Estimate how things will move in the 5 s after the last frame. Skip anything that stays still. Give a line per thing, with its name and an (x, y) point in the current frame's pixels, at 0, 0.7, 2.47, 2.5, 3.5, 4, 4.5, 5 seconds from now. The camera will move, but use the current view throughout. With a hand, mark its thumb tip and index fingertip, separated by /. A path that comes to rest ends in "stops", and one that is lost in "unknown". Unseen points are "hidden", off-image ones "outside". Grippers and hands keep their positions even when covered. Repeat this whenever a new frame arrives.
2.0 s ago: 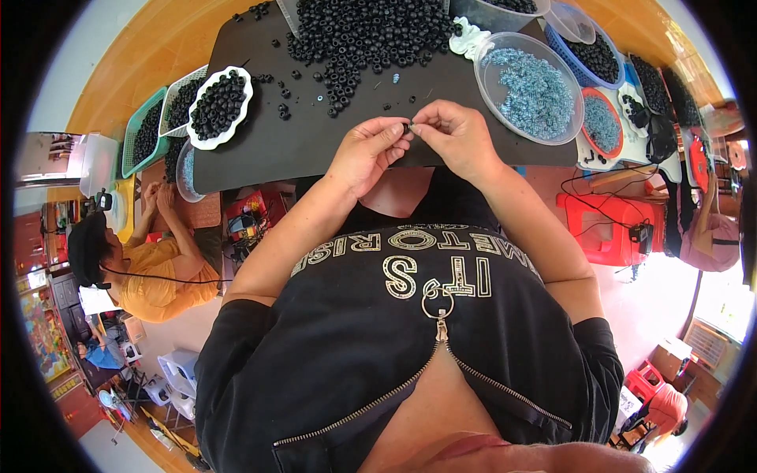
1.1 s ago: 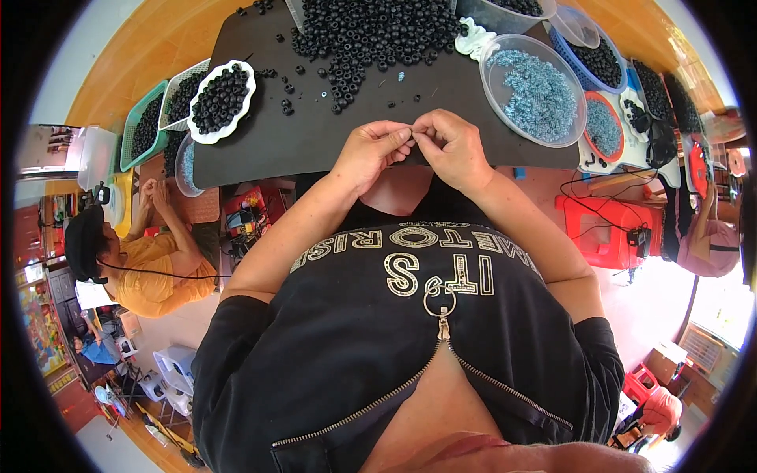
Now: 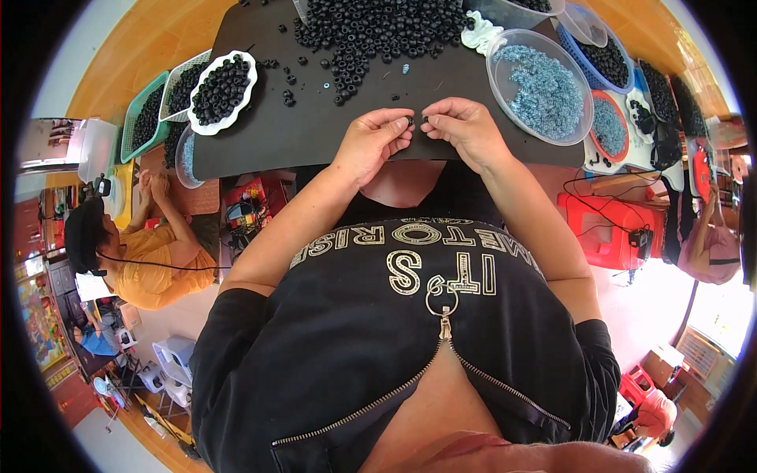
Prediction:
small black plastic wheel: (410, 121) (417, 126) (421, 129) (421, 130) (421, 126) (415, 134) (417, 143) (415, 145)
left hand: (402, 120)/(412, 113) (406, 123)/(413, 120) (415, 127)/(420, 127) (415, 127)/(420, 127) (409, 125)/(416, 124) (404, 131)/(411, 129) (407, 138)/(412, 137) (408, 142)/(410, 141)
right hand: (432, 117)/(427, 111) (425, 124)/(421, 121) (424, 128)/(424, 129) (424, 128)/(424, 129) (429, 126)/(422, 120) (422, 134)/(419, 132) (421, 142)/(423, 141) (419, 145)/(421, 144)

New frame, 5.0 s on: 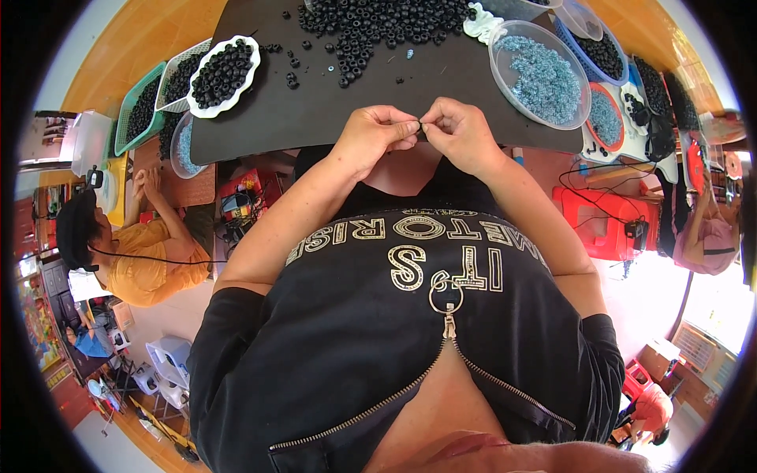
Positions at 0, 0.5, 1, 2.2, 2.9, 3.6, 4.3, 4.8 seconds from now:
right hand: (424, 127)/(426, 126) (427, 117)/(421, 113) (429, 113)/(423, 107) (429, 114)/(424, 110) (429, 118)/(424, 113) (421, 130)/(423, 111) (426, 125)/(428, 109) (475, 39)/(471, 32)

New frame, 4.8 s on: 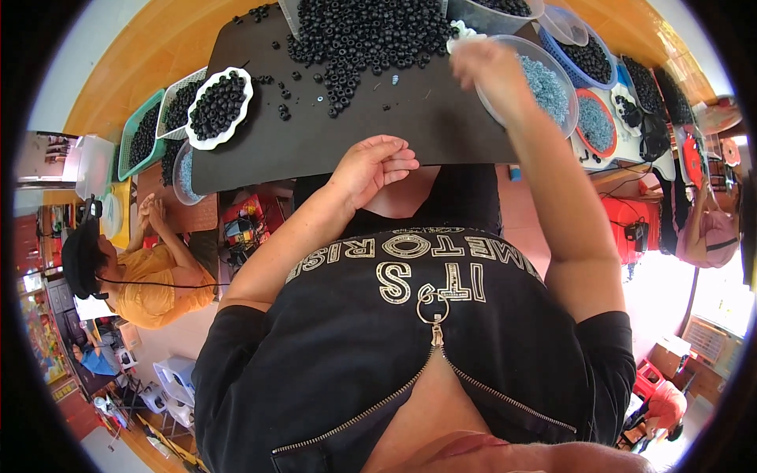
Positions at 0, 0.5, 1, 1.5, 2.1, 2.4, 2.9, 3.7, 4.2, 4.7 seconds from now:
small translucent blue plastic piece: (395, 79) (395, 79) hidden hidden (413, 137) (412, 137) (410, 140) stops
left hand: (396, 142)/(403, 144) (399, 144)/(406, 147) (395, 145)/(403, 146) (410, 134)/(419, 134) (401, 135)/(409, 133) (401, 136)/(409, 135) (400, 135)/(408, 140) (402, 140)/(407, 155) (406, 138)/(411, 140) (407, 136)/(409, 152)
right hand: (456, 61)/(453, 54) (423, 102)/(419, 93) (408, 94)/(394, 84) (425, 141)/(413, 116) (421, 142)/(420, 135) (422, 142)/(421, 137) (421, 143)/(419, 137) (420, 146)/(419, 140) (421, 144)/(419, 139) (420, 150)/(421, 148)

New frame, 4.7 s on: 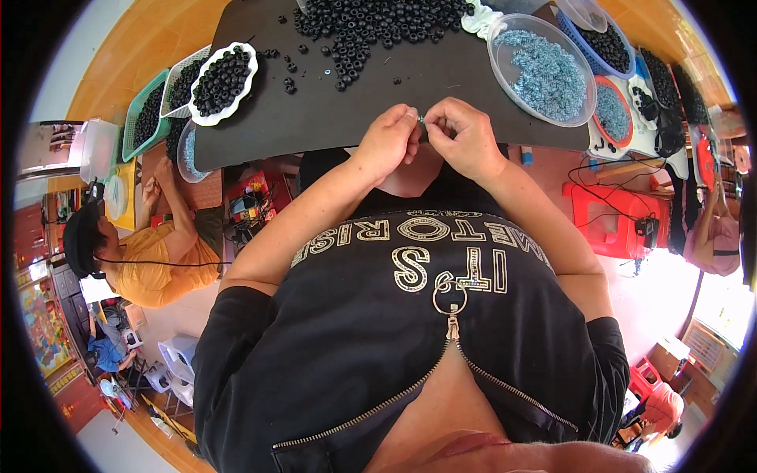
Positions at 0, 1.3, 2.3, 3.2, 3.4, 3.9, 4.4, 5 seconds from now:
left hand: (418, 110)/(420, 127) (416, 108)/(412, 131) (412, 110)/(415, 122) (414, 111)/(420, 119) (415, 111)/(421, 118) (418, 119)/(419, 113) stops

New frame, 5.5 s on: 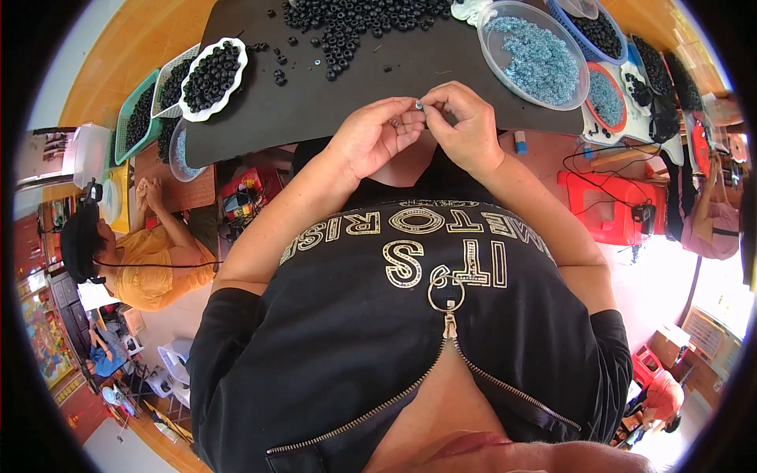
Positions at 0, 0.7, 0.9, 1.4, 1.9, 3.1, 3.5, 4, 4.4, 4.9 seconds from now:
small translucent blue plastic piece: (419, 105) (420, 104) (420, 104) (418, 107) (418, 113) hidden (441, 78) stops
left hand: (405, 103)/(413, 102) (410, 109)/(416, 107) (414, 107)/(417, 104) (410, 111)/(418, 111) (414, 113)/(418, 117) (383, 93)/(391, 100) (377, 57)/(378, 53) (399, 34)/(397, 24) (400, 30)/(397, 22) (402, 85)/(404, 71)
right hand: (430, 107)/(428, 102) (430, 108)/(429, 101) (428, 108)/(428, 102) (427, 110)/(420, 100) (426, 114)/(421, 109) (476, 58)/(473, 50) (451, 79)/(447, 74) unknown

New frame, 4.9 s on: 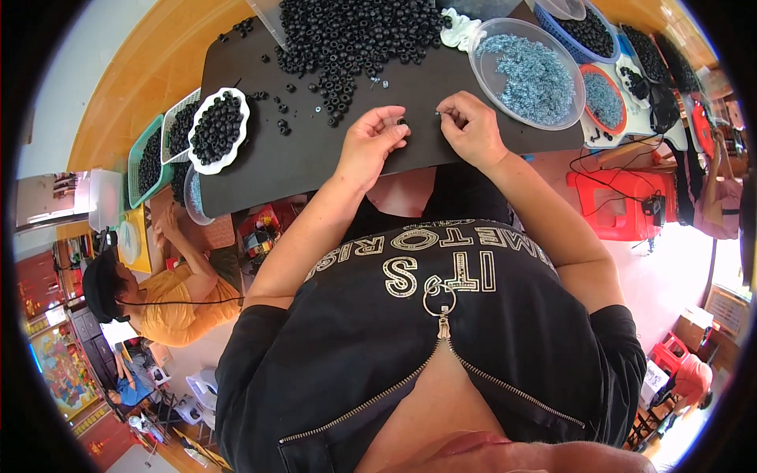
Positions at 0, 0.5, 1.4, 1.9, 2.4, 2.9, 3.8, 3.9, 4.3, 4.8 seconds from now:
small translucent blue plastic piece: (438, 112) (432, 114) (420, 117) hidden hidden hidden hidden hidden hidden hidden
small black plastic wheel: (401, 122) (404, 127) (393, 117) (406, 127) (407, 136) (393, 114) (406, 119) stops
left hand: (402, 125)/(402, 110) (405, 135)/(408, 119) (385, 119)/(395, 109) (400, 131)/(406, 123) (399, 130)/(409, 124) (384, 116)/(395, 109) (394, 119)/(401, 115) (396, 120)/(402, 116) stops

